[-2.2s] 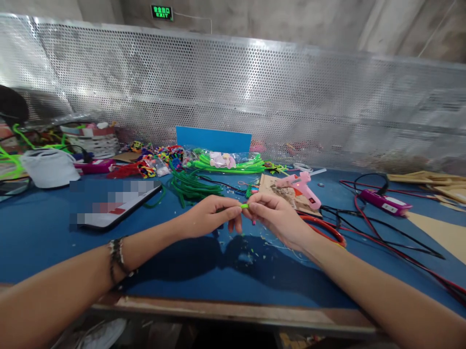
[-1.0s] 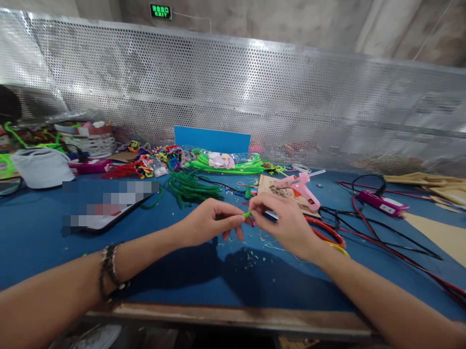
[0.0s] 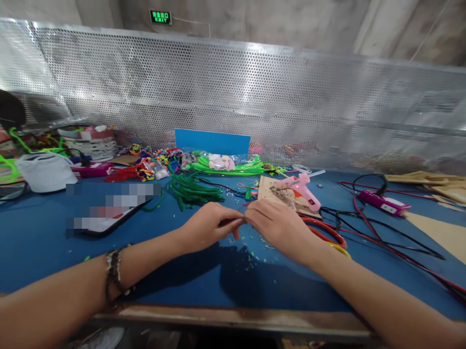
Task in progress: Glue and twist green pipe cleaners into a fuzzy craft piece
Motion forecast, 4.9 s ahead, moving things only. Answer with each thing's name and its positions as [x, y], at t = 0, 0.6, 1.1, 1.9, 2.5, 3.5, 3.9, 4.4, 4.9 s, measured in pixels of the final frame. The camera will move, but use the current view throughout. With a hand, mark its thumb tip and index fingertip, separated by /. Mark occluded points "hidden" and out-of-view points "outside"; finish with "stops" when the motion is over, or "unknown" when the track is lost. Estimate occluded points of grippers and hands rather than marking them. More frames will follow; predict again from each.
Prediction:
small lime green pipe cleaner piece: hidden hidden [244, 215] [246, 216] hidden [252, 203] [237, 220] hidden hidden
dark green fuzzy pipe cleaner roll: hidden hidden hidden hidden hidden [218, 213] [229, 226] [228, 225] [231, 227]
left hand: [243, 222]/[241, 238] [241, 218]/[238, 233] [241, 218]/[242, 231] [242, 220]/[239, 238] [248, 219]/[248, 237] [227, 224]/[231, 201] [233, 243]/[240, 222] [237, 244]/[241, 225] [240, 244]/[241, 234]
right hand: [247, 219]/[245, 224] [248, 217]/[246, 221] [246, 215]/[246, 221] [248, 218]/[246, 222] [246, 218]/[244, 220] [255, 205]/[256, 210] [242, 222]/[241, 227] [240, 233]/[233, 234] [299, 194]/[283, 197]

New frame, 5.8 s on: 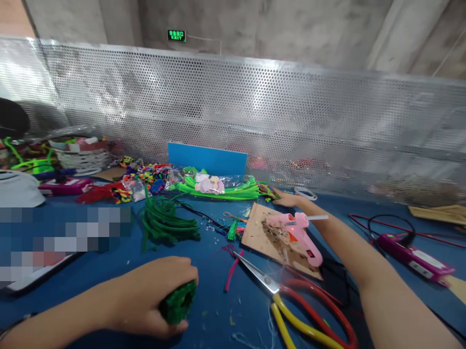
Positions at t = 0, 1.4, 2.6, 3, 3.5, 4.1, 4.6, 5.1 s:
small lime green pipe cleaner piece: hidden hidden hidden [211, 237] [216, 205] [215, 225] [217, 220] [211, 223]
dark green fuzzy pipe cleaner roll: [178, 302] [177, 296] [175, 289] [168, 287] stops
bunch of yellow-green pipe cleaner scraps: [268, 192] hidden [209, 245] stops
left hand: [183, 323]/[186, 301] [186, 327]/[189, 293] [173, 308]/[198, 283] [195, 265]/[199, 235] [211, 211]/[216, 211] [215, 230]/[216, 238] [212, 230]/[219, 228] [209, 229]/[221, 237]

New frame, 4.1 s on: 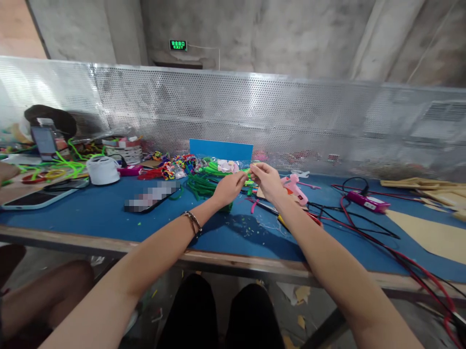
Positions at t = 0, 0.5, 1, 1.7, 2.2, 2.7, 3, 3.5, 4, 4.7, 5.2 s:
small lime green pipe cleaner piece: [247, 172] [246, 173] [245, 171] [244, 172] [241, 175] [243, 173] [239, 175] [241, 174] [243, 177] [242, 182] [242, 173]
left hand: [246, 176]/[246, 183] [243, 178]/[246, 180] [244, 174]/[248, 182] [245, 176]/[250, 180] [241, 179]/[243, 183] [241, 178]/[241, 183] [240, 181]/[238, 185] [240, 177]/[240, 183] [241, 179]/[239, 184] [241, 186]/[238, 190] [244, 178]/[241, 184]
right hand: [250, 165]/[251, 168] [250, 176]/[249, 182] [247, 170]/[248, 170] [246, 172]/[247, 173] [243, 179]/[241, 182] [242, 176]/[242, 179] [244, 181]/[241, 185] [243, 175]/[244, 178] [242, 178]/[241, 181] [245, 184]/[244, 187] [243, 174]/[244, 176]

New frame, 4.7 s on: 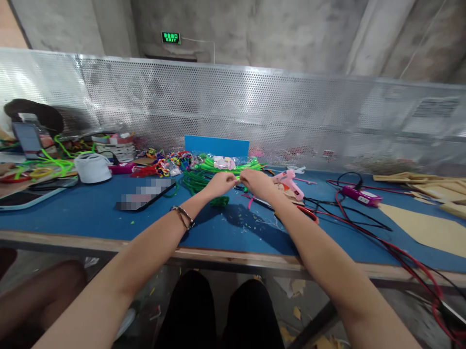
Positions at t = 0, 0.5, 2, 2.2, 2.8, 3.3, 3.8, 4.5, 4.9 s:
left hand: [237, 182]/[234, 187] [240, 174]/[236, 180] [237, 177]/[238, 184] [235, 176]/[236, 182] [239, 178]/[236, 184] [236, 173]/[234, 181] [233, 173]/[233, 179] [238, 173]/[233, 159] [241, 179]/[239, 178]
right hand: [241, 180]/[240, 184] [239, 170]/[239, 172] [239, 174]/[242, 178] [240, 173]/[242, 178] [240, 178]/[237, 181] [238, 171]/[239, 176] [245, 176]/[245, 180] [237, 174]/[240, 180] [239, 180]/[241, 183]

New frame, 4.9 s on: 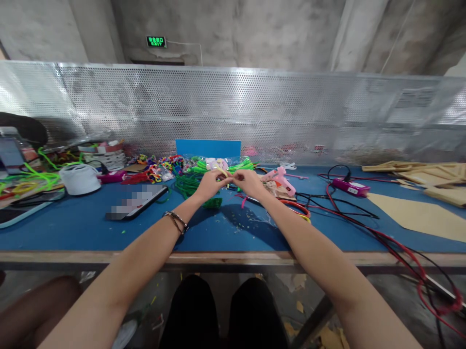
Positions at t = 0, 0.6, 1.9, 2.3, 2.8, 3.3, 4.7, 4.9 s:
left hand: [233, 180]/[231, 179] [228, 176]/[227, 173] [228, 174]/[229, 178] [231, 177]/[229, 179] [229, 169]/[228, 176] [230, 179]/[228, 186] [228, 180]/[227, 185] [226, 184]/[226, 186]
right hand: [232, 180]/[233, 183] [228, 174]/[229, 175] [234, 174]/[233, 178] [232, 177]/[230, 180] [228, 169]/[229, 171] [231, 179]/[230, 183] stops

